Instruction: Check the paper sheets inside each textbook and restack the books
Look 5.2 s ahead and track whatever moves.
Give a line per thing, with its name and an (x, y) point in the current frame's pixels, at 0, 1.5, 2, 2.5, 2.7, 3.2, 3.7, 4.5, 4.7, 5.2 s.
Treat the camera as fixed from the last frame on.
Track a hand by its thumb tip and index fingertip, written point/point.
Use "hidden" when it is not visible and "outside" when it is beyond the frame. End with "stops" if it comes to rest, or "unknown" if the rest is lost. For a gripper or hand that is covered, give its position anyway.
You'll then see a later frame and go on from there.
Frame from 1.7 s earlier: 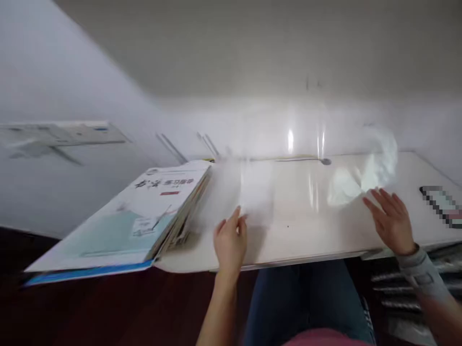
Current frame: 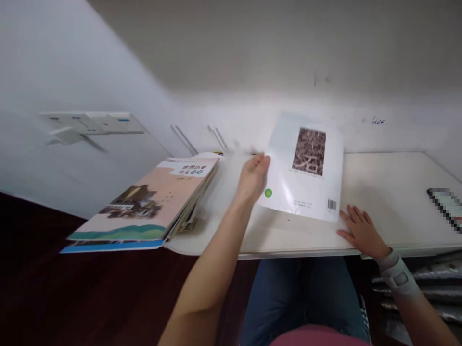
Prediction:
white and teal calligraphy textbook: (305, 168) (284, 196) (295, 200) (296, 200) (297, 200) stops
left hand: (269, 156)/(271, 161) (292, 199)/(293, 183) (349, 227)/(345, 208) unknown
right hand: (340, 230)/(340, 212) (339, 221)/(334, 206) (354, 219)/(351, 209) (352, 233)/(353, 212) (352, 232)/(354, 212) (353, 233)/(356, 211) (356, 234)/(358, 210) (354, 235)/(354, 212) (354, 235)/(355, 211) (358, 227)/(360, 207)

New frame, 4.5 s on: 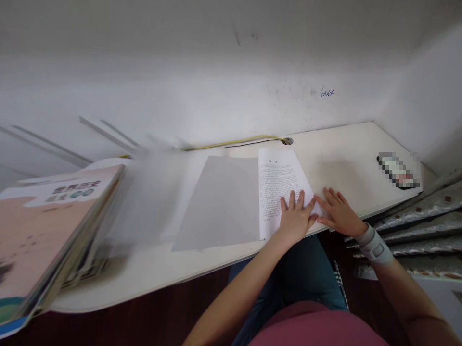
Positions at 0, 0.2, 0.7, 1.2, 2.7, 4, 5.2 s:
white and teal calligraphy textbook: (256, 196) (257, 197) (257, 197) (258, 196) (271, 194) (275, 197) (277, 198)
left hand: (319, 216)/(315, 198) (322, 220)/(315, 201) (318, 212)/(313, 188) (313, 215)/(303, 189) (208, 199)/(200, 187) (193, 210)/(194, 216) (224, 216)/(211, 199)
right hand: (318, 219)/(316, 196) (318, 219)/(317, 194) (320, 211)/(320, 189) (320, 201)/(322, 181) (310, 209)/(306, 195) (304, 212)/(305, 195) (285, 225)/(296, 198)

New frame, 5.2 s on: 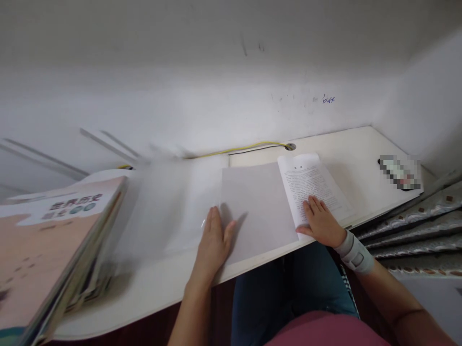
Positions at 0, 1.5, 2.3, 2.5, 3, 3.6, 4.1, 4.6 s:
white and teal calligraphy textbook: (285, 204) (287, 203) (286, 203) (298, 203) (319, 190) (318, 192) (316, 192) (312, 192)
clear plastic book cover: (274, 207) (278, 206) (284, 205) (286, 205) (293, 204) stops
left hand: (233, 224)/(218, 207) (229, 223)/(217, 211) (228, 213)/(224, 206) (275, 178)/(273, 164) (290, 202)/(284, 191) (305, 216)/(297, 201) (318, 209)/(315, 205) (320, 199)/(316, 212)
right hand: (295, 231)/(303, 203) (291, 202)/(294, 182) (286, 237)/(287, 210) (311, 192)/(296, 181) (341, 182)/(333, 179) (341, 188)/(339, 188) (334, 194)/(321, 183) (323, 201)/(318, 179)

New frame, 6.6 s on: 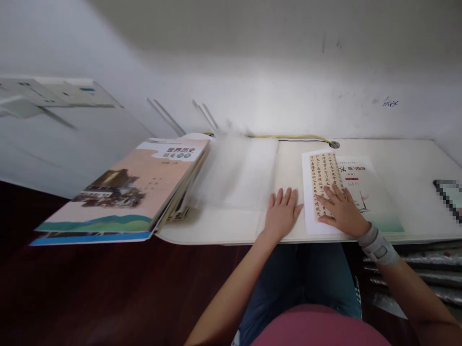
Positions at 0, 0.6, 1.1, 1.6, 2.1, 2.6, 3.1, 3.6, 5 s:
white and teal calligraphy textbook: (348, 192) (344, 195) (342, 193) (337, 198) (337, 199) (337, 195) (334, 197) (333, 197) (345, 196)
left hand: (302, 206)/(297, 190) (291, 202)/(287, 189) (307, 213)/(312, 203) (307, 215)/(310, 204) (304, 214)/(308, 204) (331, 213)/(322, 193) (323, 217)/(315, 198) (323, 219)/(315, 200) (352, 227)/(339, 200)
right hand: (321, 217)/(318, 196) (305, 218)/(307, 198) (311, 194)/(304, 190) (306, 166)/(293, 161) (308, 159)/(298, 154) (325, 191)/(327, 173) (307, 181)/(300, 177) (293, 171)/(287, 161) (353, 199)/(353, 184)

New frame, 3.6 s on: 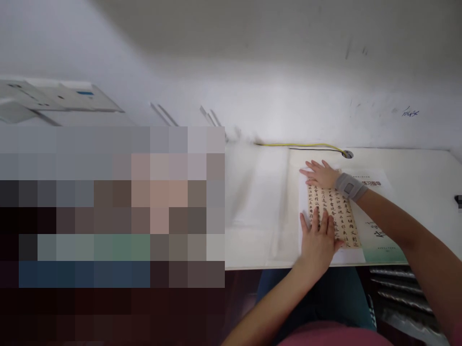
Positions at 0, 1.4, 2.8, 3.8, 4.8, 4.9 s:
white and teal calligraphy textbook: (352, 213) (365, 212) (368, 215) (368, 211) (365, 210) (361, 209)
clear plastic book cover: (343, 213) (357, 213) (357, 213) (357, 210) (367, 220) (367, 220)
left hand: (344, 239)/(333, 217) (376, 248)/(359, 216) (344, 238)/(342, 213) (310, 255)/(300, 229) (382, 256)/(363, 219) (387, 243)/(361, 211)
right hand: (307, 183)/(300, 171) (373, 215)/(370, 197) (371, 230)/(359, 214) (333, 273)/(322, 232) (379, 218)/(379, 200) (378, 222)/(378, 205)

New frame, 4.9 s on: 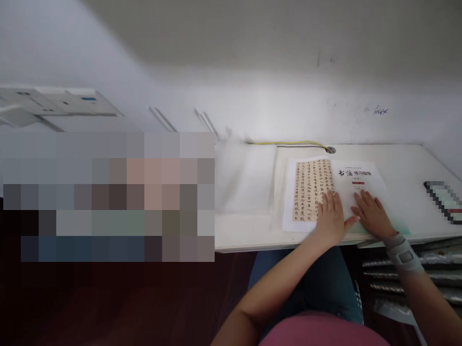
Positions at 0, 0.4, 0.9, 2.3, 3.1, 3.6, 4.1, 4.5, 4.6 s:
white and teal calligraphy textbook: (339, 196) (335, 199) (336, 200) (349, 199) (341, 190) (322, 196) stops
clear plastic book cover: (334, 197) (334, 197) (335, 200) (353, 201) (344, 191) (323, 197) stops
left hand: (358, 221)/(337, 196) (349, 230)/(329, 205) (313, 259)/(315, 227) (340, 199)/(332, 179) (309, 159)/(307, 162) (289, 163)/(288, 163) (327, 181)/(318, 171) (317, 180)/(316, 170) (315, 178)/(313, 170)
right hand: (355, 208)/(356, 192) (354, 210)/(354, 194) (359, 215)/(356, 199) (372, 215)/(379, 196) (375, 173)/(374, 176) (351, 166)/(350, 170) (348, 167)/(347, 165) (314, 181)/(314, 172) (321, 181)/(320, 172)

